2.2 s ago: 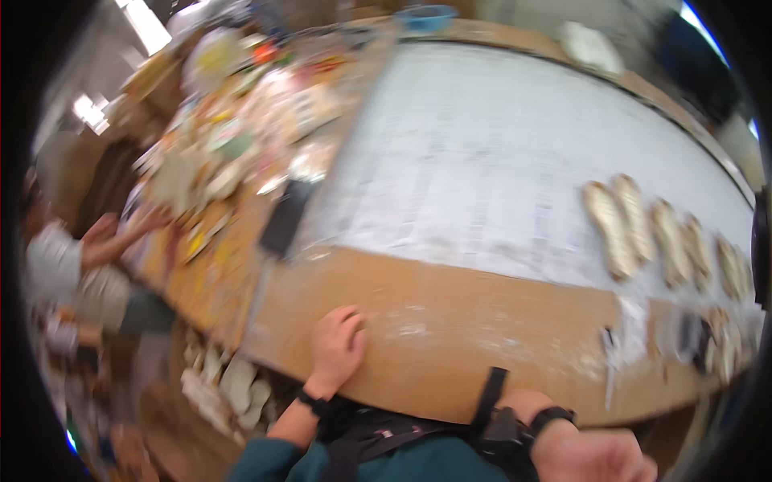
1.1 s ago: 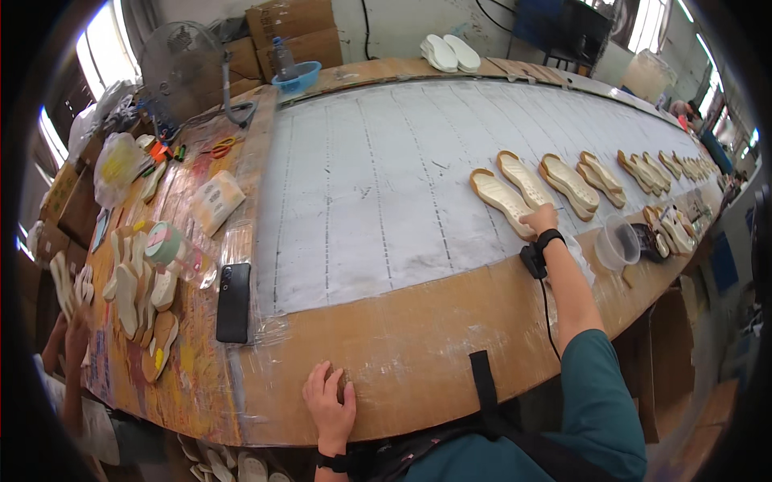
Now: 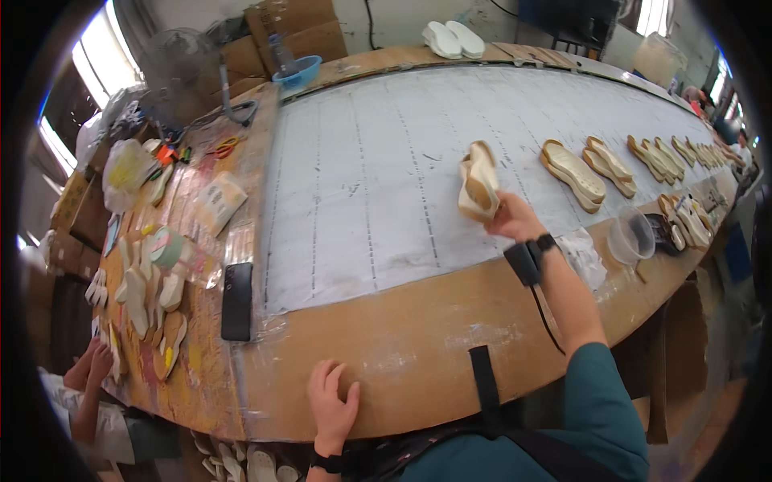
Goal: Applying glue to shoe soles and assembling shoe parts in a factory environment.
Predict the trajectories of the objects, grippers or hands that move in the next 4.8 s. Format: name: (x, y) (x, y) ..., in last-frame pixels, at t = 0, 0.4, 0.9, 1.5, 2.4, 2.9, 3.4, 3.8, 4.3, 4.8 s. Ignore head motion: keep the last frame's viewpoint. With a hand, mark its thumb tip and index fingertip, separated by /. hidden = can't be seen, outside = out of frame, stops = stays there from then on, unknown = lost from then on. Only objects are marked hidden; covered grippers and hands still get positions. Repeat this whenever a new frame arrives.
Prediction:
pair of cream and tan shoe soles: (479, 182) (318, 356) (347, 371) (358, 373) (379, 376) (383, 370) (380, 366) (391, 337) (392, 331) (372, 327)
thin clear pen refill with blue tip: hidden (411, 371) (420, 388) (433, 387) (432, 390) (438, 391) (450, 382) hidden hidden hidden
left hand: (353, 386)/(343, 367) (332, 358)/(334, 336) (336, 373)/(365, 344) (338, 383)/(365, 350) (364, 389)/(334, 362) (354, 372)/(355, 348) (347, 371)/(344, 341) (367, 370)/(358, 335) (396, 405)/(374, 360) (381, 404)/(357, 358)
right hand: (491, 190)/(482, 190) (385, 395)/(386, 333) (388, 421)/(391, 347) (396, 390)/(396, 360) (397, 404)/(400, 358) (397, 429)/(414, 341) (419, 396)/(409, 341) (428, 355)/(407, 329) (437, 369)/(418, 340) (428, 368)/(417, 336)

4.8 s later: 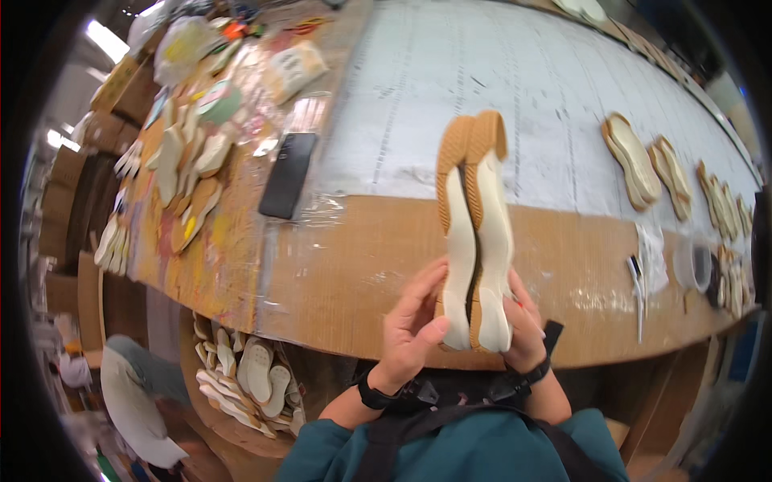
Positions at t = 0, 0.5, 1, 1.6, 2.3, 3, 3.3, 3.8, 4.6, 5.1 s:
pair of cream and tan shoe soles: (474, 231) (285, 245) hidden hidden hidden hidden hidden hidden hidden hidden
pair of cream and tan shoe soles: (632, 160) (632, 160) (632, 160) (578, 149) (490, 234) (458, 262) (464, 264) (443, 266) (423, 249) (418, 265)
thin clear pen refill with blue tip: hidden (478, 319) hidden hidden hidden (548, 315) (569, 331) (552, 330) (531, 330) (611, 303)
left hand: (446, 324)/(437, 264) (284, 278)/(291, 252) (221, 157)/(242, 140) (451, 274)/(452, 242) (502, 348)/(461, 236) (459, 279)/(461, 253) (456, 264)/(455, 241) (438, 268)/(436, 242) (416, 260)/(416, 232) (417, 290)/(419, 250)
right hand: (500, 300)/(493, 262) (448, 334)/(440, 282) (600, 196)/(595, 180) (598, 184)/(589, 177) (547, 299)/(516, 270) (526, 312)/(527, 259) (528, 307)/(551, 290) (525, 306)/(538, 300) (508, 323)/(523, 306) (593, 285)/(597, 271)

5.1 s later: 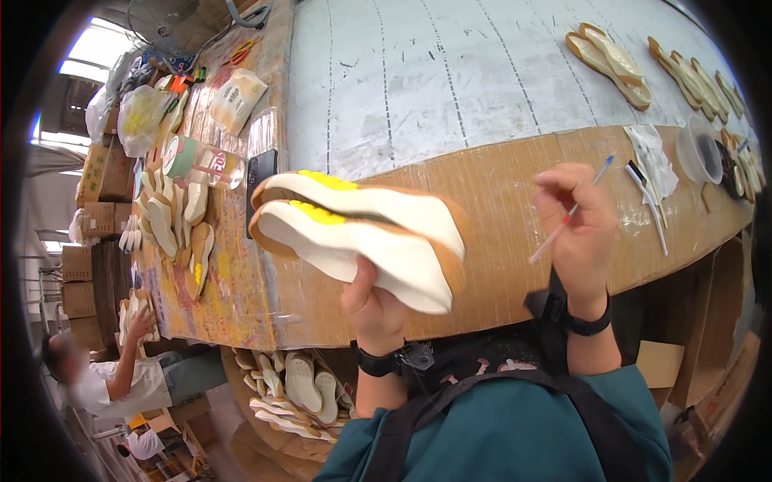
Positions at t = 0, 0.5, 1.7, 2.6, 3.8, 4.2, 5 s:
pair of cream and tan shoe soles: (359, 237) (369, 255) (400, 241) (405, 244) (419, 227) (400, 250) (273, 293)
thin clear pen refill with blue tip: (572, 210) (495, 281) (483, 262) (485, 270) (501, 236) (490, 250) (468, 274)
left hand: (359, 260)/(357, 223) (392, 295)/(386, 207) (395, 251)/(421, 223) (430, 268)/(378, 210) (406, 239)/(391, 207) (406, 279)/(389, 238) (256, 303)/(268, 281)
right hand: (541, 195)/(539, 179) (458, 301)/(439, 240) (434, 293)/(446, 208) (450, 286)/(451, 209) (461, 231)/(447, 202) (460, 253)/(443, 235) (435, 277)/(418, 258)

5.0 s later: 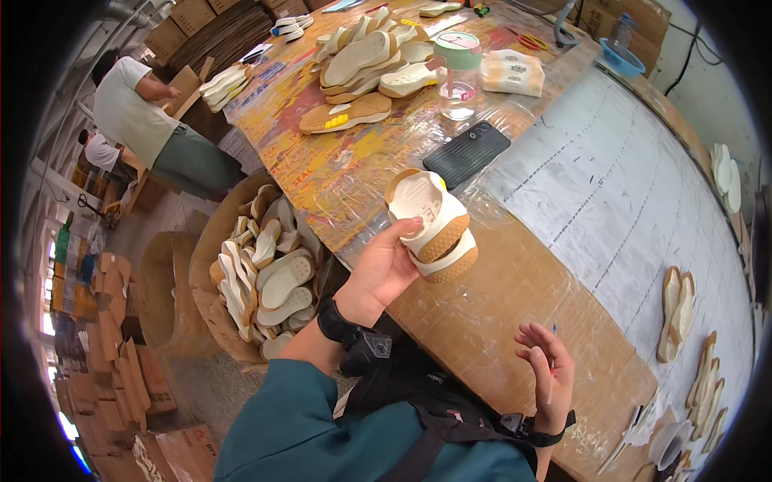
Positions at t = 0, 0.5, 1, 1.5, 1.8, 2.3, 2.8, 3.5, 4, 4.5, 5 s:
pair of cream and tan shoe soles: (431, 224) (511, 271) (584, 328) (575, 321) (540, 301) (570, 329) (580, 344) (581, 351) (585, 362) (591, 366) (537, 328)
wooden glue brush: (635, 433) (635, 433) (628, 431) (671, 467) (667, 451) (652, 460) (590, 432) (591, 437) (602, 448) (617, 446) (623, 434)
thin clear pen refill with blue tip: (552, 366) (582, 391) (615, 454) hidden outside outside outside outside outside outside outside
left hand: (418, 216)/(430, 210) (492, 299)/(503, 255) (624, 326)/(620, 298) (605, 314)/(605, 306) (530, 285)/(542, 287) (567, 326)/(570, 317) (577, 343)/(573, 328) (578, 349)/(578, 333) (582, 361)/(581, 341) (585, 368)/(584, 348) (518, 359)/(529, 316)
right hand: (536, 348)/(535, 325) (576, 374)/(587, 355) (619, 453)/(618, 454) (667, 475)/(671, 472) (670, 452)/(675, 447) outside/(659, 480) outside outside outside outside (637, 481)/(650, 467)

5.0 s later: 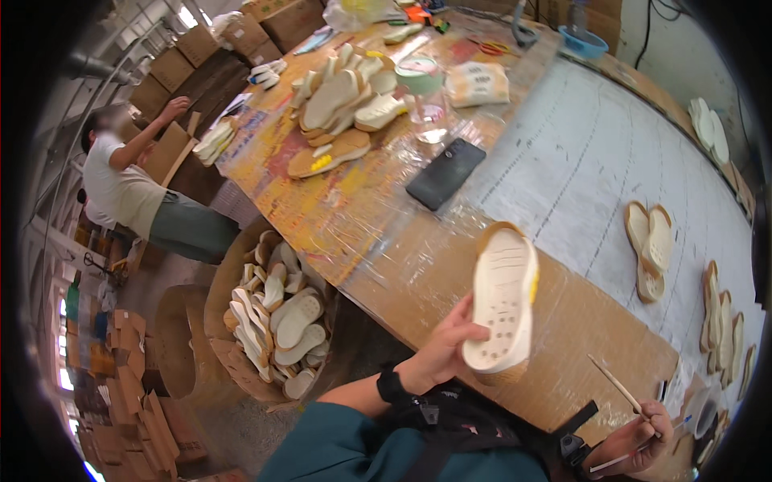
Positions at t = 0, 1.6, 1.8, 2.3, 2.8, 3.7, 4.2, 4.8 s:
pair of cream and tan shoe soles: (649, 248) (649, 248) (649, 248) (649, 248) (626, 236) (583, 212) (526, 283) (549, 304)
wooden glue brush: (619, 387) (686, 425) (686, 425) (686, 425) (686, 425) (686, 425) (686, 425) (681, 422)
thin clear pen refill with blue tip: (630, 453) hidden hidden hidden hidden hidden hidden (671, 439)
left hand: (486, 329)/(495, 294) (507, 274)/(510, 272) (508, 281)/(513, 278) (514, 286)/(518, 282) (517, 294)/(522, 290) (516, 288)/(519, 283) (548, 301)/(554, 290) (581, 308)/(597, 314)

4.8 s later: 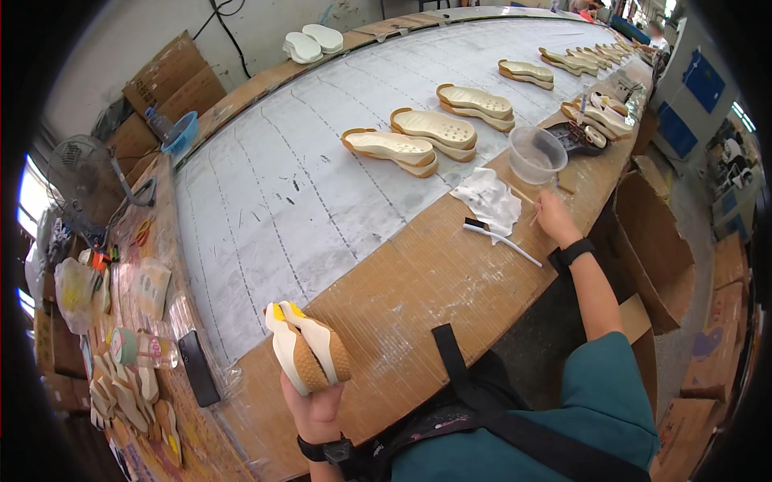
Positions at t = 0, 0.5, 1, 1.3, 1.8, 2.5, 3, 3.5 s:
pair of cream and tan shoe soles: (305, 347) (325, 339) (327, 349) (333, 348) (337, 346) (342, 342) (355, 339) (369, 331)
wooden glue brush: (523, 196) (552, 144) (499, 257) (382, 396) (371, 394) (391, 411) (416, 382) (418, 382)
thin clear pen refill with blue tip: (538, 210) (550, 235) (580, 312) (489, 433) (476, 446) (500, 460) (527, 428) (529, 418)
left hand: (285, 351)/(302, 332) (310, 348)/(319, 325) (310, 348)/(330, 321) (319, 346)/(338, 317) (324, 343)/(344, 317) (327, 340)/(347, 312) (340, 340)/(361, 311) (353, 335)/(371, 306)
right hand: (535, 205)/(540, 204) (549, 142)/(551, 141) (558, 266)/(558, 242) (454, 453)/(469, 424) (437, 457)/(458, 428) (445, 469)/(472, 450) (481, 451)/(510, 419) (472, 435)/(505, 402)

